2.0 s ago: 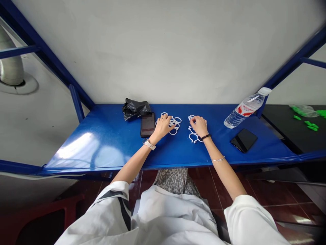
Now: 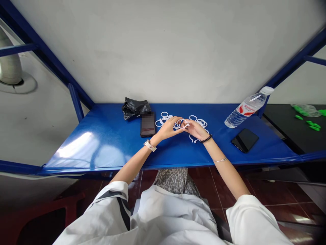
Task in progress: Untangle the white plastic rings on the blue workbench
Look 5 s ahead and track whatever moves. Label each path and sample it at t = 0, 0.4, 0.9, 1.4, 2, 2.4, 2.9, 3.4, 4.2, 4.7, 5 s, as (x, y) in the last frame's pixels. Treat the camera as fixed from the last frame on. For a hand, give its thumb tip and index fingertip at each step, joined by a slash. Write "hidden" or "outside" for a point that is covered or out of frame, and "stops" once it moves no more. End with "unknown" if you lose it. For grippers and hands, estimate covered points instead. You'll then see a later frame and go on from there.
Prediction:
left hand: (186, 129)/(185, 119) (184, 125)/(180, 119) (183, 124)/(177, 122) (185, 127)/(176, 125) (185, 127)/(178, 125) (185, 127)/(177, 125) (184, 128)/(177, 125) (184, 128)/(177, 125) (184, 127)/(177, 125) (183, 127)/(176, 125) (182, 129)/(175, 128)

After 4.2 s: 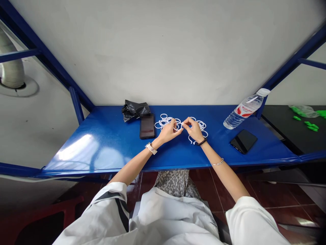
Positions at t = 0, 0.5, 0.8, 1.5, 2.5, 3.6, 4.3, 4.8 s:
white plastic ring: hidden hidden hidden hidden (190, 122) (177, 124) stops
left hand: (183, 129)/(176, 127) (182, 129)/(175, 127) (181, 130)/(174, 129) (180, 129)/(176, 126) (178, 128)/(174, 121) (182, 128)/(179, 122) (181, 125)/(178, 120) (182, 128)/(176, 123)
right hand: (181, 123)/(184, 126) (181, 123)/(181, 123) (180, 125)/(181, 126) (182, 122)/(181, 123) (191, 124)/(189, 126) (179, 126)/(178, 126) (180, 124)/(179, 123) (180, 124)/(178, 124)

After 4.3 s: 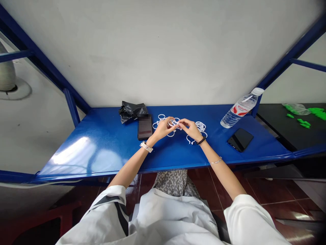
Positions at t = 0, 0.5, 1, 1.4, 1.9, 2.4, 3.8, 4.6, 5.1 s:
left hand: (179, 125)/(176, 120) (179, 128)/(174, 124) (180, 128)/(175, 125) (181, 128)/(173, 128) (181, 128)/(173, 129) (179, 123)/(174, 127) (179, 124)/(175, 130) (177, 128)/(173, 124) (171, 127)/(169, 120)
right hand: (178, 124)/(177, 123) (178, 124)/(176, 125) (178, 125)/(177, 125) (179, 125)/(178, 126) (179, 125)/(180, 127) (179, 123)/(180, 126) (179, 125)/(180, 129) (179, 126)/(177, 128) (192, 121)/(188, 122)

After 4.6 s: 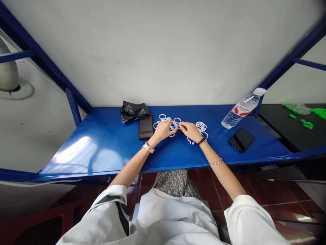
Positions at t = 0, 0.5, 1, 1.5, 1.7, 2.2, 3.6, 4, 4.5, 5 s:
white plastic ring: hidden hidden (191, 130) (188, 131) (186, 127) (184, 128) (177, 125) (177, 128) (177, 126) (177, 124)
left hand: (177, 128)/(174, 124) (172, 127)/(169, 120) (171, 126)/(169, 120) (172, 126)/(170, 121) (172, 125)/(171, 122) (182, 129)/(180, 128) (177, 124)/(170, 129) (181, 130)/(173, 130) (182, 130)/(177, 127) (181, 128)/(179, 121)
right hand: (180, 126)/(178, 128) (192, 121)/(189, 122) (188, 129)/(189, 129) (187, 124)/(186, 126) (189, 121)/(188, 123) (186, 120)/(185, 124) (180, 126)/(178, 126) (180, 127)/(181, 127) (180, 127)/(183, 128) (178, 130)/(181, 129)

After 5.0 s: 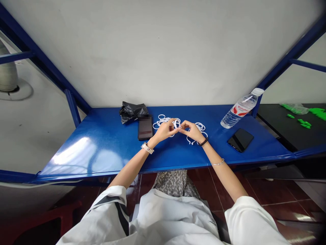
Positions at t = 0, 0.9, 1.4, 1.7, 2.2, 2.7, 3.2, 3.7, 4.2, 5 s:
left hand: (180, 129)/(178, 122) (182, 130)/(179, 123) (182, 130)/(180, 122) (182, 131)/(180, 122) (181, 131)/(178, 123) (179, 131)/(178, 124) (181, 131)/(177, 125) (181, 129)/(176, 122) (180, 131)/(175, 125) (180, 129)/(178, 129)

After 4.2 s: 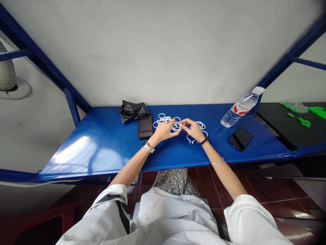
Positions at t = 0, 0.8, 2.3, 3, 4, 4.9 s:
left hand: (180, 129)/(175, 124) (180, 128)/(178, 128) (182, 131)/(178, 128) (181, 131)/(180, 126) (178, 128)/(175, 123) (185, 138)/(192, 134)

